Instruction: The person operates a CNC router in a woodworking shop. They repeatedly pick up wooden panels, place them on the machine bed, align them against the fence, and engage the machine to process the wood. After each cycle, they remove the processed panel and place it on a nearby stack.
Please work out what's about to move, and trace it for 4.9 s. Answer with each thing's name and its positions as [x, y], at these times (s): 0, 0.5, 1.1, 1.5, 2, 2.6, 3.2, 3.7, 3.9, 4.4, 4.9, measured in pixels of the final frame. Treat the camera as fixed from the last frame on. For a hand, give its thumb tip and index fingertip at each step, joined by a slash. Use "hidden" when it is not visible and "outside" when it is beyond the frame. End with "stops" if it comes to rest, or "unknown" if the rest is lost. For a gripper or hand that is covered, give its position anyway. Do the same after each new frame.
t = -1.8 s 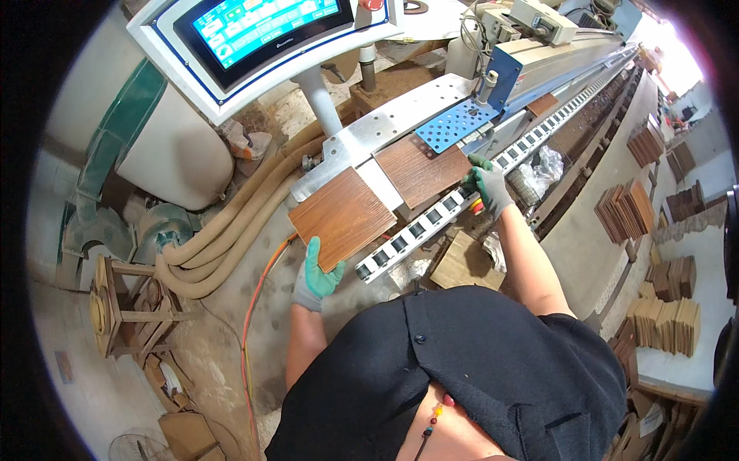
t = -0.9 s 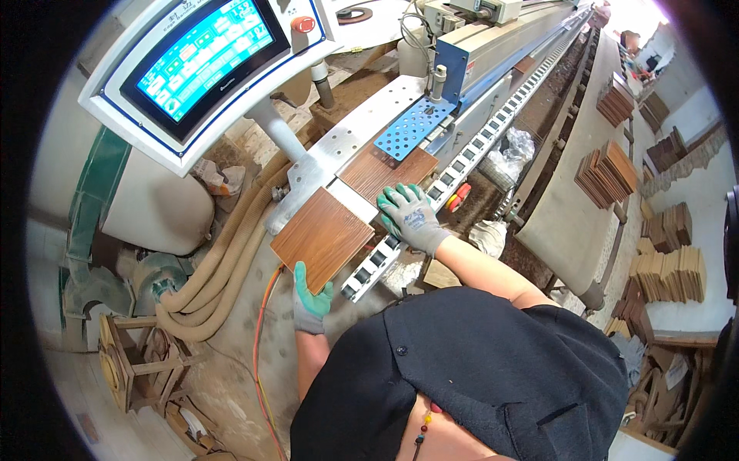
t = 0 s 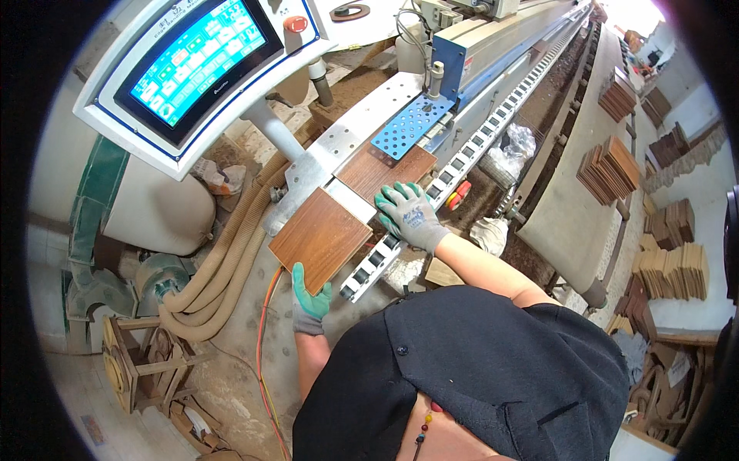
brown wood-grain panel: [385, 171] [412, 141] [458, 116] [476, 98] [476, 98] [476, 98] [476, 98] [476, 98] [476, 98] hidden hidden
brown wood-grain panel: [320, 239] [321, 235] [320, 237] [313, 245] [390, 172] [378, 176] [381, 172] [390, 169] [392, 166] [407, 151] [453, 122]
left hand: [324, 285]/[300, 265] [321, 283]/[300, 263] [324, 284]/[293, 263] [296, 264]/[309, 257] [298, 262]/[305, 259] [308, 272]/[307, 261] [304, 275]/[309, 264] [326, 285]/[303, 266] stops
right hand: [384, 215]/[381, 198] [409, 188]/[405, 170] [440, 144]/[441, 131] [375, 219]/[366, 205] [442, 159]/[438, 147] [392, 210]/[389, 188] [393, 209]/[390, 189] [391, 209]/[389, 190] [391, 210]/[389, 190] [402, 196]/[399, 178] [443, 148]/[440, 134]

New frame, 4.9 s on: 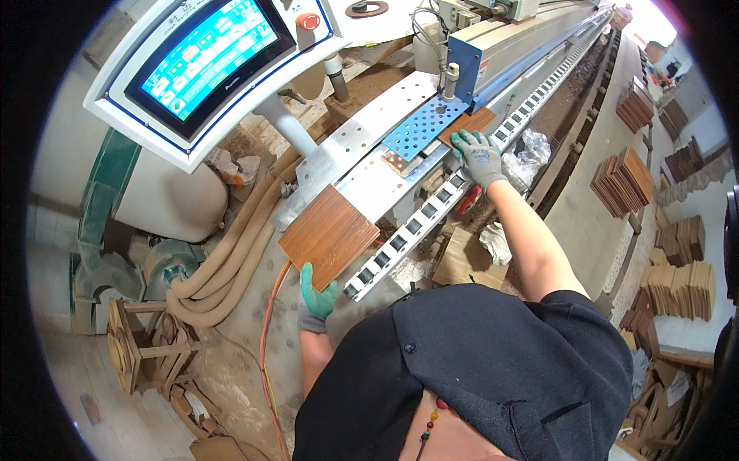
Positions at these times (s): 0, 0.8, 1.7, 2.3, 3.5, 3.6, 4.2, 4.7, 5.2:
brown wood-grain panel: [465, 127] [535, 71] [535, 71] [535, 71] hidden hidden hidden hidden hidden
brown wood-grain panel: [328, 236] [315, 249] [371, 200] [372, 197] [448, 142] [456, 136] [486, 111] stops
brown wood-grain panel: hidden [323, 247] [331, 234] [334, 232] [331, 235] [332, 234] [336, 229] [395, 180] [413, 155]
left hand: [331, 282]/[313, 263] [300, 264]/[317, 254] [312, 265]/[315, 254] [346, 273]/[305, 254] [339, 277]/[299, 264] [340, 277]/[303, 265] [341, 280]/[304, 260] [361, 272]/[334, 247] [372, 271]/[350, 246]
right hand: [456, 150]/[454, 135] [363, 252]/[351, 228] [392, 220]/[386, 201] [391, 220]/[386, 201] [433, 173]/[428, 157] [442, 167]/[434, 148] [348, 272]/[334, 252] [407, 206]/[400, 185] [412, 200]/[412, 180]

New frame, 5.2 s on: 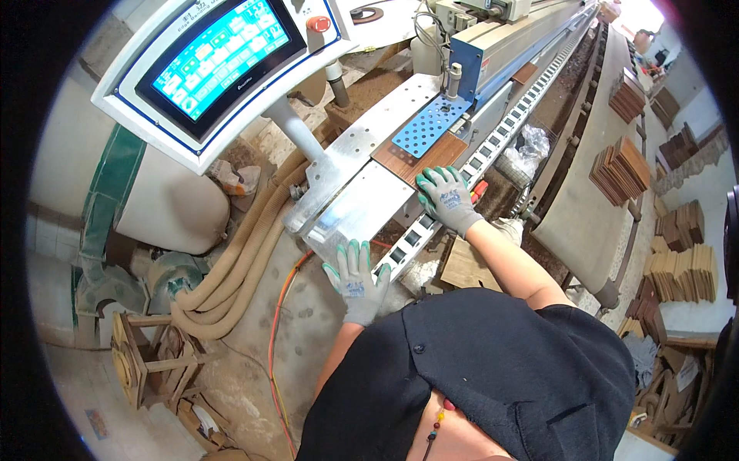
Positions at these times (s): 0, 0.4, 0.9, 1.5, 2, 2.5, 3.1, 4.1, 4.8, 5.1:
brown wood-grain panel: [420, 153] [419, 157] [417, 155] [416, 154] [417, 152] [418, 155] [452, 134] [586, 83] stops
left hand: [385, 269]/[362, 245] [385, 268]/[363, 245] [382, 267]/[360, 243] [382, 267]/[360, 244] [383, 268]/[362, 243] [382, 270]/[360, 245] [375, 274]/[355, 248] [550, 207]/[544, 195] [579, 187]/[585, 173] [577, 192]/[579, 183]
right hand: [421, 197]/[420, 178] [421, 194]/[421, 179] [420, 195]/[419, 180] [420, 194]/[419, 179] [421, 193]/[420, 179] [421, 194]/[419, 180] [449, 159]/[448, 146] [607, 255]/[603, 250] [623, 203]/[619, 205] [621, 211]/[618, 209]

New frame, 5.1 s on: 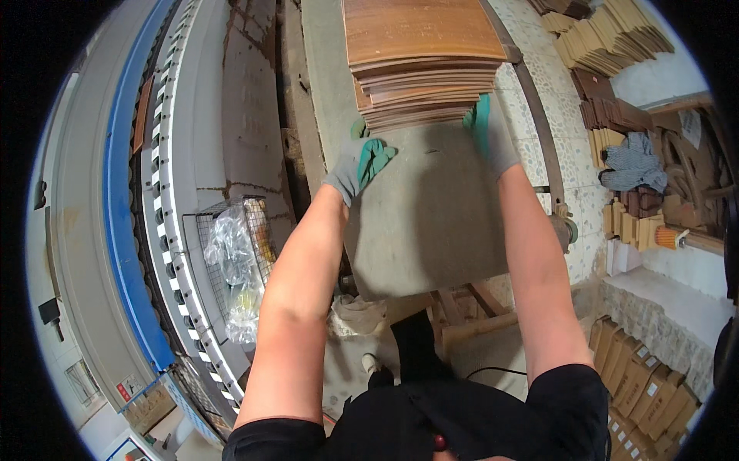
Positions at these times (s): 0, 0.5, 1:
tall stack of brown wooden panels: [424, 58] [440, 177] [437, 255]
left hand: [381, 146]/[374, 124] [386, 260]/[378, 223] [352, 218]/[366, 205]
right hand: [480, 93]/[472, 94] [497, 220]/[485, 208] [535, 196]/[510, 179]

